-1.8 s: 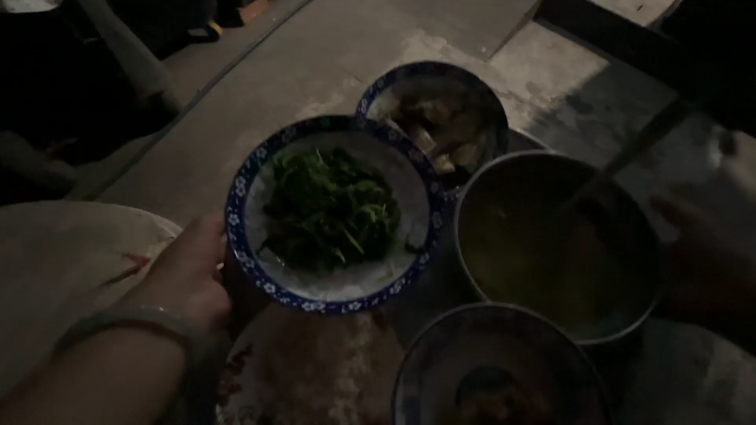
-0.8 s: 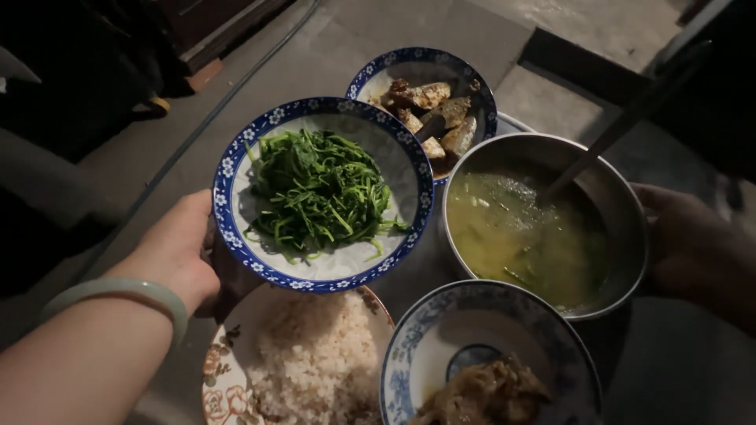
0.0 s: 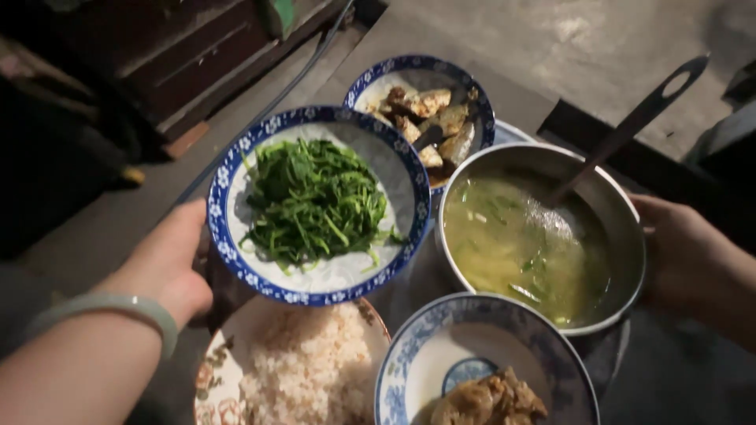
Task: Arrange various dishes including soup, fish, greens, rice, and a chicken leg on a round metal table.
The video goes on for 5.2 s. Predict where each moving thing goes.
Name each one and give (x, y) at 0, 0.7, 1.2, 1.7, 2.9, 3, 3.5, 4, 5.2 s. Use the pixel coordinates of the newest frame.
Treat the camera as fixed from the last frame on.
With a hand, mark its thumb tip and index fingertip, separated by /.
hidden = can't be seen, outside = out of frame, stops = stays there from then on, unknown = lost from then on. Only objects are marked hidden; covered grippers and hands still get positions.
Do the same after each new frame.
round metal tray: (419, 286) (413, 292) (407, 289) (405, 295) (436, 307) (431, 307) (428, 308) (429, 305) (417, 307)
blue-rimmed plate of greens: (319, 205) (315, 212) (310, 212) (310, 219) (342, 233) (339, 231) (334, 231) (336, 223) (319, 219)
blue-rimmed plate of fish: (419, 124) (416, 127) (410, 127) (407, 135) (427, 146) (426, 143) (424, 143) (430, 141) (421, 135)
metal soup bowl with ladle: (541, 237) (536, 245) (531, 245) (526, 250) (552, 264) (550, 262) (548, 261) (554, 259) (543, 254)
left hand: (227, 207)/(241, 214) (226, 204)/(242, 213) (221, 206)/(240, 213) (226, 210)/(241, 216) (248, 223)/(263, 229) (250, 222)/(262, 229) (243, 224)/(258, 229) (245, 219)/(264, 230) (256, 221)/(278, 224)
right hand: (625, 198)/(595, 225) (614, 210)/(583, 227) (612, 204)/(575, 227) (608, 207)/(575, 226) (629, 219)/(594, 235) (635, 221)/(604, 226) (632, 218)/(600, 224) (638, 220)/(605, 224) (627, 218)/(587, 226)

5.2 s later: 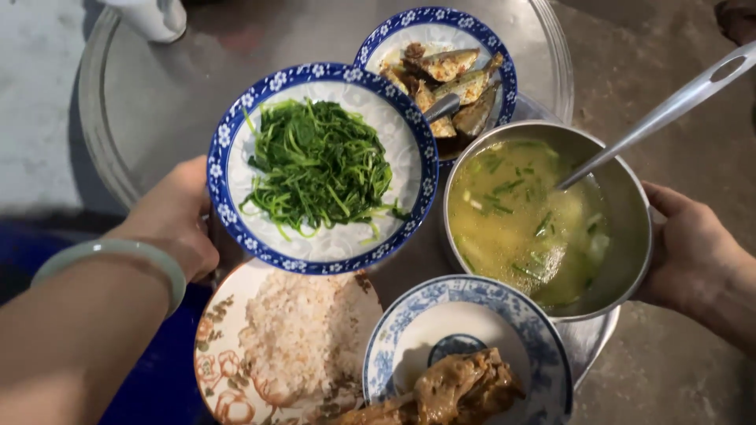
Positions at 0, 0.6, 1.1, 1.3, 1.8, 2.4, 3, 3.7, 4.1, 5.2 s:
round metal tray: (413, 262) (415, 239) (420, 239) (416, 235) (419, 239) (421, 244) (433, 252) stops
blue-rimmed plate of greens: (323, 168) (310, 160) (320, 164) (316, 160) (324, 161) (324, 169) (329, 189) (337, 202) (347, 210) (365, 200)
blue-rimmed plate of fish: (435, 83) (444, 54) (453, 49) (453, 49) (451, 53) (458, 48) (469, 53) stops
metal soup bowl with ladle: (548, 220) (542, 200) (549, 200) (547, 196) (551, 197) (545, 203) (562, 217) stops
left hand: (257, 164)/(280, 169) (238, 148)/(254, 160) (246, 150)/(258, 160) (248, 147)/(260, 158) (251, 150)/(263, 160) (213, 168)/(232, 175) (225, 160)/(233, 162) (262, 219)/(257, 188) (270, 220)/(258, 201) (283, 220)/(287, 190)
right hand: (643, 189)/(600, 195) (636, 176)/(584, 194) (639, 180)/(590, 188) (640, 178)/(597, 183) (635, 180)/(590, 186) (634, 188)/(588, 216) (631, 199)/(580, 219) (654, 228)/(624, 246) (530, 186)/(511, 190) (476, 183)/(476, 205)

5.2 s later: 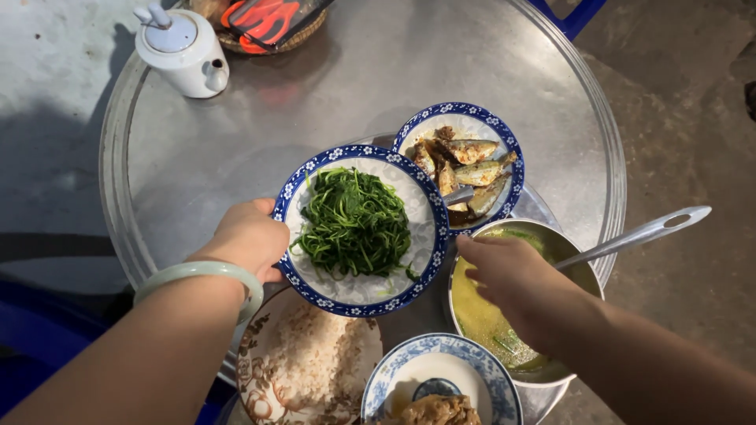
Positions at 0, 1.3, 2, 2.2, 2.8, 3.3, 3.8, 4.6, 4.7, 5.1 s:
blue-rimmed plate of greens: (360, 229) (376, 176) (365, 150) (361, 144) (396, 174) (384, 173) (383, 176) (392, 180) stops
left hand: (283, 235)/(293, 206) (295, 190)/(298, 157) (287, 179)/(292, 158) (284, 174)/(285, 154) (322, 173)/(332, 161) (316, 170)/(326, 172) (328, 184)/(340, 178) (343, 197)/(358, 192) (348, 195)/(360, 197) (349, 198)/(360, 189)
right hand: (461, 237)/(460, 254) (476, 150)/(449, 164) (462, 154)/(451, 151) (459, 158)/(452, 147) (459, 241)/(488, 218) (433, 262)/(458, 206) (413, 257)/(426, 195) (423, 263)/(431, 194) (425, 264)/(433, 200) (441, 269)/(433, 221)

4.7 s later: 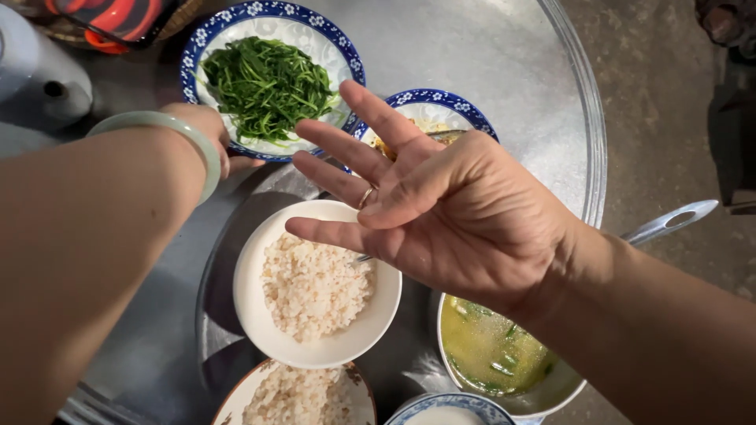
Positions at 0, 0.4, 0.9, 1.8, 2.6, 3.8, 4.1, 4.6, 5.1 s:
white rice bowl with spoon: (318, 282) (318, 282) (318, 282) (327, 288) (445, 213) (636, 119) (619, 128) (604, 128) (607, 124)
left hand: (229, 127)/(246, 122) (231, 131)/(240, 111) (241, 158)/(223, 143) (257, 265)/(272, 212) (362, 200)/(368, 165) (566, 128)/(574, 113) (559, 132)/(568, 119) (548, 139)/(544, 132) (546, 140)/(529, 136)
right hand: (379, 220)/(341, 90) (405, 209)/(356, 123) (443, 259)/(386, 156) (489, 351)/(424, 236) (562, 333)/(488, 212) outside/(701, 179) outside/(713, 175) outside/(703, 180) (748, 266)/(688, 187)

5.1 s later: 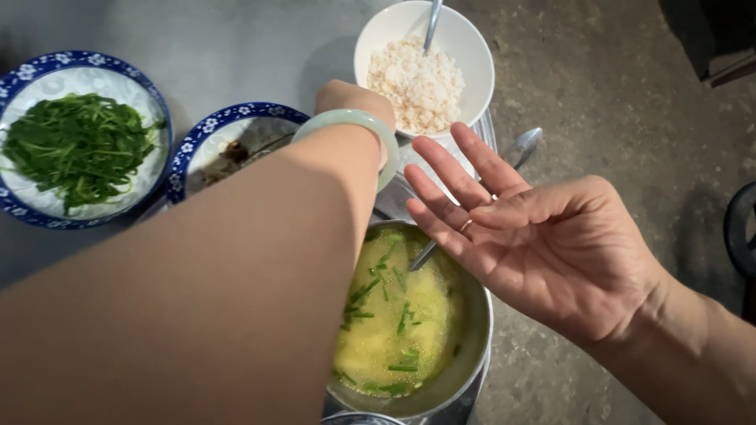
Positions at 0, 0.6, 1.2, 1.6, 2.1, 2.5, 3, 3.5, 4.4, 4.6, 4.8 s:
blue-rimmed plate of fish: (242, 159) (242, 159) (242, 159) (245, 188) (240, 191) (230, 189) (218, 131) (232, 83) (246, 63) (241, 63) (235, 63)
left hand: (372, 108)/(363, 107) (248, 172)/(244, 150) (198, 249)/(186, 238) (237, 257)/(208, 227) (227, 253)/(212, 220) (209, 254)/(194, 209) (200, 210)/(187, 163) (214, 149)/(208, 125) (231, 121)/(232, 112) (226, 117)/(224, 117) (230, 139)/(223, 139)
right hand: (489, 215)/(445, 131) (392, 247)/(349, 148) (303, 280)/(276, 173) (304, 297)/(280, 193) (284, 326)/(265, 221) (267, 331)/(252, 219) (273, 303)/(255, 202) (284, 273)/(259, 175) (290, 265)/(245, 172) (279, 279)/(235, 173) (270, 290)/(239, 182)

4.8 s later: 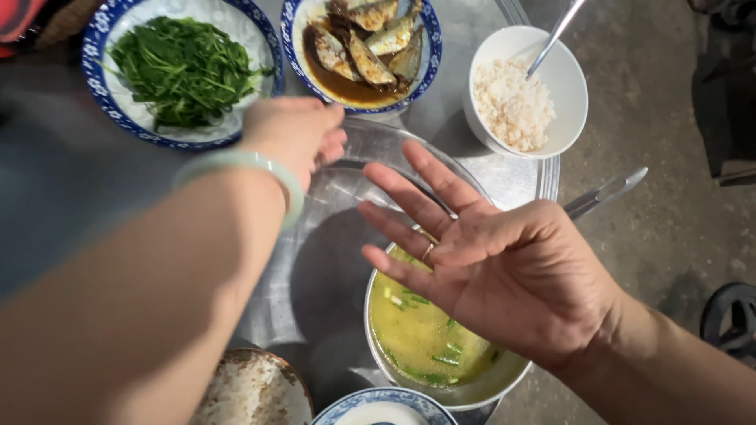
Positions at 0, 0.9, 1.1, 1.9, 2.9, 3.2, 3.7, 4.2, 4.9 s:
metal soup bowl with ladle: (450, 321) (450, 321) (450, 321) (450, 321) (451, 317) (452, 316) (440, 291) (405, 264) (307, 258)
left hand: (337, 110)/(324, 108) (307, 274)/(307, 262) (353, 282)/(338, 264) (363, 295)/(361, 241) (381, 270)/(380, 235) (373, 267)/(371, 231) (365, 254)/(363, 215) (322, 238)/(321, 196) (200, 235)/(201, 193)
right hand: (454, 253)/(400, 151) (497, 399)/(420, 273) (514, 352)/(481, 274) (545, 351)/(513, 294) (544, 381)/(519, 314) (562, 394)/(547, 335) (521, 399)/(496, 315) (492, 360)/(469, 281) (418, 353)/(400, 257)

